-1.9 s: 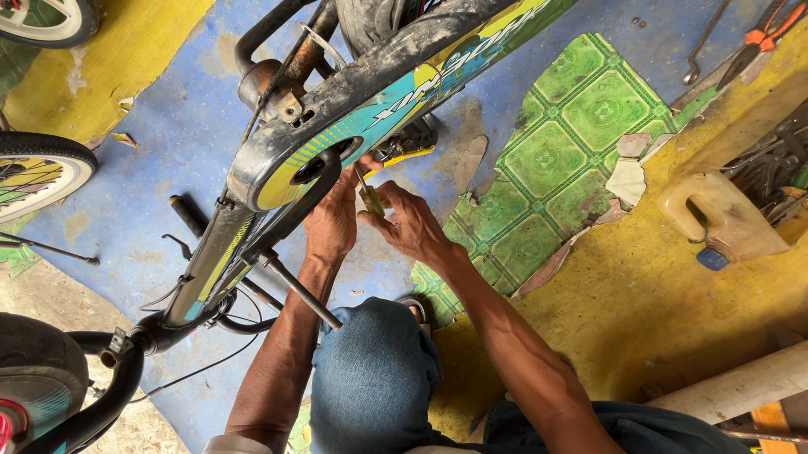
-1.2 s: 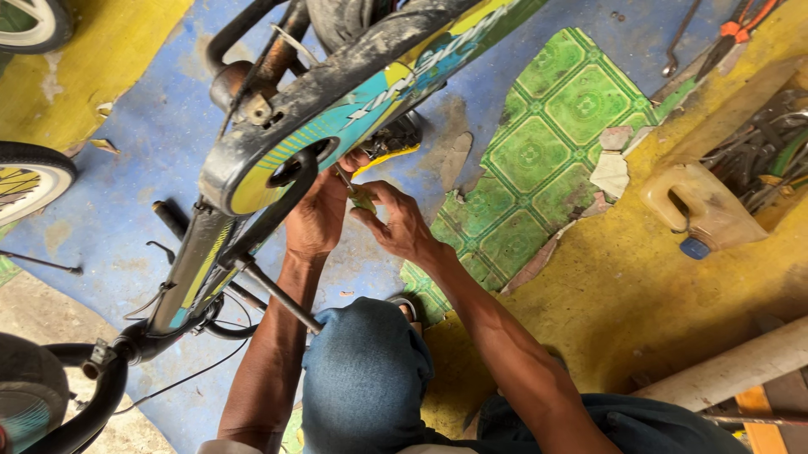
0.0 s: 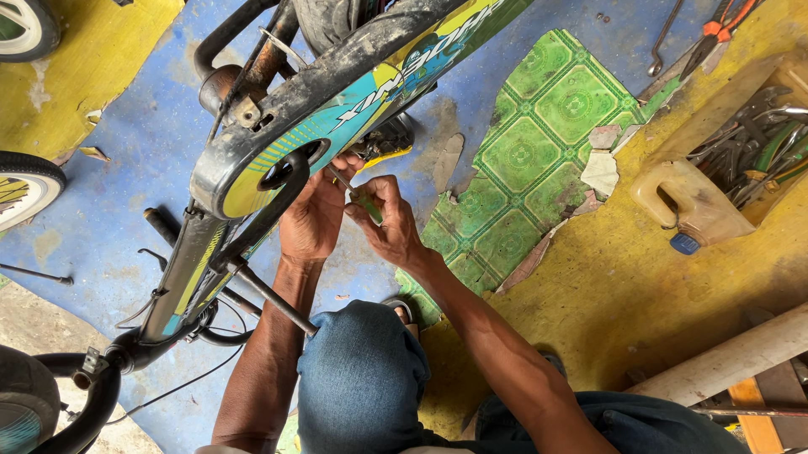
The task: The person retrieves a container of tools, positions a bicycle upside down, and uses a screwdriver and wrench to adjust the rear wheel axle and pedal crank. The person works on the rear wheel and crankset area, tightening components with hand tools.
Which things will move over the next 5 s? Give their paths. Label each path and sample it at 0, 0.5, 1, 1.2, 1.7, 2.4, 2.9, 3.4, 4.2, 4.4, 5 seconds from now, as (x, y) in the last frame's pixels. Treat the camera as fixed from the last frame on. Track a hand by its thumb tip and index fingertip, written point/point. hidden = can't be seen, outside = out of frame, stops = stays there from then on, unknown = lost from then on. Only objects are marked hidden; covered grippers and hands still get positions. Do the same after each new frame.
green-handled screwdriver: (360, 197) (360, 197) (434, 158) (460, 114) (457, 102) stops
black chain guard with teal and yellow graphics: (376, 95) (376, 95) (376, 95) (376, 95) (387, 87) (385, 88) (383, 86) (388, 83) stops
left hand: (316, 173)/(328, 157) (313, 167)/(329, 155) (316, 169)/(327, 158) (312, 165)/(335, 165) (308, 169)/(327, 159) (302, 159)/(329, 169) stops
right hand: (351, 210)/(364, 191) (348, 207)/(362, 189) (402, 162)/(396, 146) (431, 117)/(414, 93) (417, 102)/(407, 96) (412, 100)/(401, 86) (410, 101)/(402, 89) (410, 100)/(408, 103) (414, 101)/(413, 111) (414, 102)/(416, 113) (412, 101)/(420, 117)

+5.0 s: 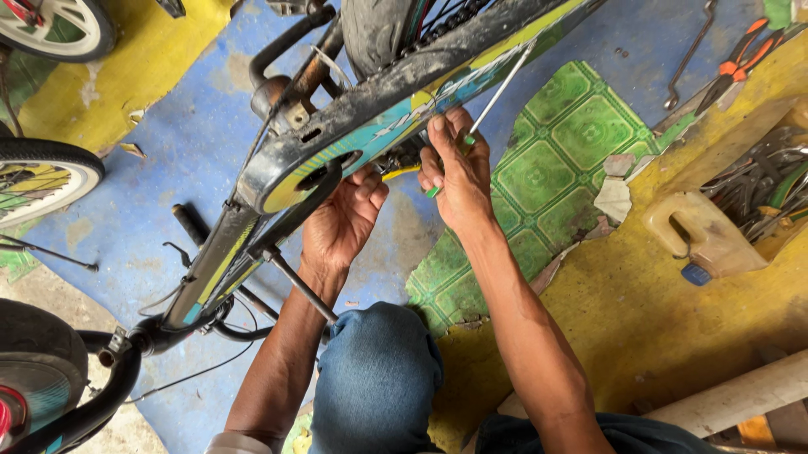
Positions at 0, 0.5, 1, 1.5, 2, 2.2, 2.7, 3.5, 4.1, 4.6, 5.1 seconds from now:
black chain guard with teal and yellow graphics: (423, 101) (435, 88) (450, 80) stops
left hand: (330, 167)/(355, 162) (337, 161)/(362, 157) (345, 157)/(369, 159) (344, 157)/(366, 167) (342, 164)/(358, 161) (345, 160)/(367, 159) (342, 164)/(355, 161) (344, 160)/(364, 158) (344, 163)/(356, 162) (353, 169)/(359, 161) (345, 162)/(363, 157)

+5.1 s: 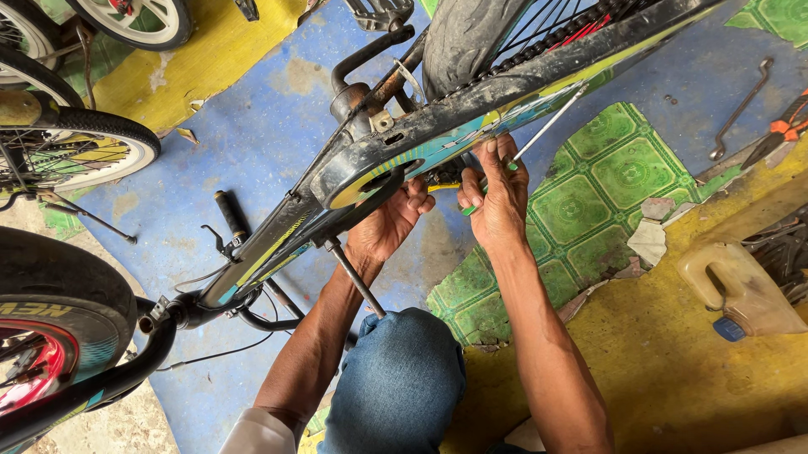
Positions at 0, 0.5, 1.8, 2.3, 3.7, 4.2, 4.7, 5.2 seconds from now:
right hand: (492, 142)/(484, 157) (490, 141)/(484, 149) (491, 145)/(485, 148) (492, 144)/(487, 156) (491, 143)/(495, 166) stops

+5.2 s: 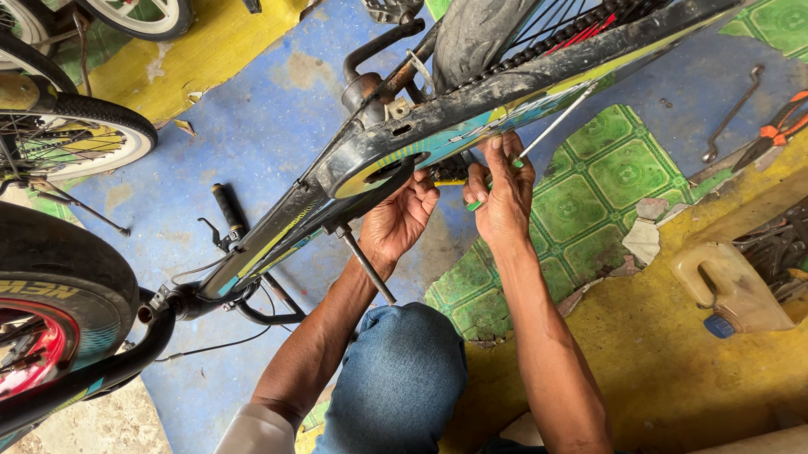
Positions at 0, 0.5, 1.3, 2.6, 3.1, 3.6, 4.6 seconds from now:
green-handled screwdriver: (530, 148) (533, 151) (528, 150) (529, 151) (526, 154) (529, 157) (531, 170)
black chain guard with teal and yellow graphics: (508, 106) (506, 112) (505, 110) (506, 112) (508, 108) (506, 116) (512, 130)
left hand: (403, 170)/(414, 163) (394, 170)/(414, 170) (395, 170)/(413, 169) (398, 169)/(414, 166) (398, 167)/(418, 164) (398, 168)/(423, 165) (386, 197)/(406, 195)
right hand: (497, 140)/(499, 162) (495, 142)/(487, 147) (494, 141)/(496, 164) (495, 144)/(497, 165) (494, 144)/(494, 165) (494, 151)/(499, 170) (497, 185)/(501, 187)

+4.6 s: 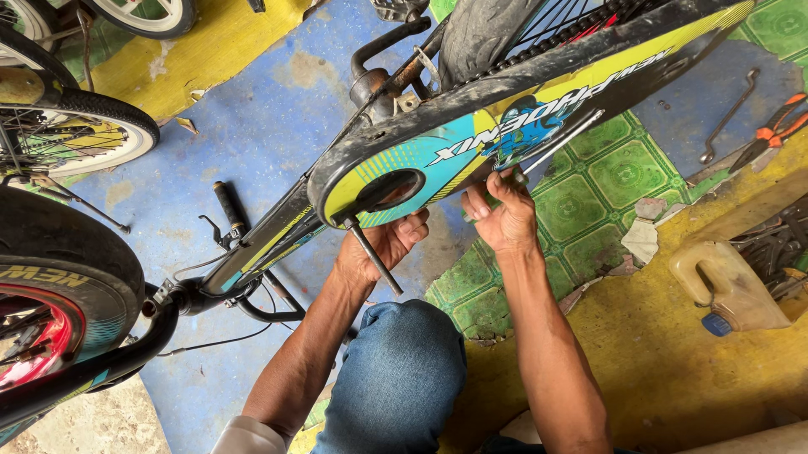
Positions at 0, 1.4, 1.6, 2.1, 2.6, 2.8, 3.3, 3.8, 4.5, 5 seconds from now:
green-handled screwdriver: (533, 165) (584, 176) (623, 176) (658, 193) (541, 197) (540, 191) (586, 228) (562, 229) hidden hidden
black chain guard with teal and yellow graphics: (515, 122) (509, 186) (520, 206) (649, 239) (539, 232) (542, 232) (527, 227) stops
left hand: (387, 190)/(408, 189) (434, 223)/(438, 222) (460, 228)/(462, 228) (474, 222)/(467, 225) (482, 192)/(486, 208) (485, 175)/(500, 191) (495, 216)/(499, 238) (545, 172)/(553, 187) (577, 206)/(601, 187) (620, 211)/(625, 170)
right hand: (498, 180)/(502, 182) (544, 215)/(533, 189) (586, 208)/(583, 184) (620, 207)/(639, 215) (521, 211)/(524, 217) (521, 204)/(519, 208) (563, 232)/(565, 245) (572, 183)/(559, 187) (583, 184)/(564, 175) (611, 168)/(591, 166)

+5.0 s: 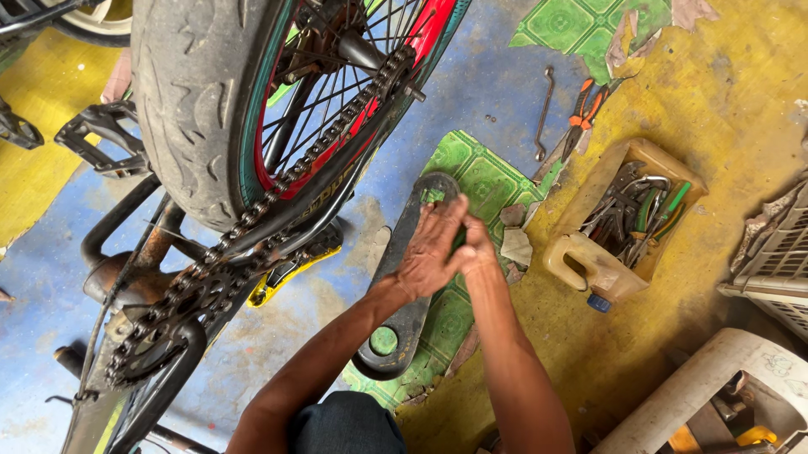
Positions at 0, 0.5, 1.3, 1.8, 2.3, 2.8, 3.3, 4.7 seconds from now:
green-handled screwdriver: hidden (538, 170) (538, 161) (529, 170) (568, 216) (652, 211) (652, 211) hidden
left hand: (473, 246)/(466, 201) (415, 247)/(408, 217) (380, 303)/(381, 270) (368, 294)/(378, 262) (359, 326)/(339, 293) (332, 386)/(305, 367) (418, 447)/(378, 406) unknown
right hand: (459, 196)/(443, 198) (531, 137)/(502, 140) (533, 131)/(512, 140) (503, 162)/(505, 174) (567, 185)/(564, 192) (642, 239)/(665, 243) (687, 419)/(668, 416) unknown

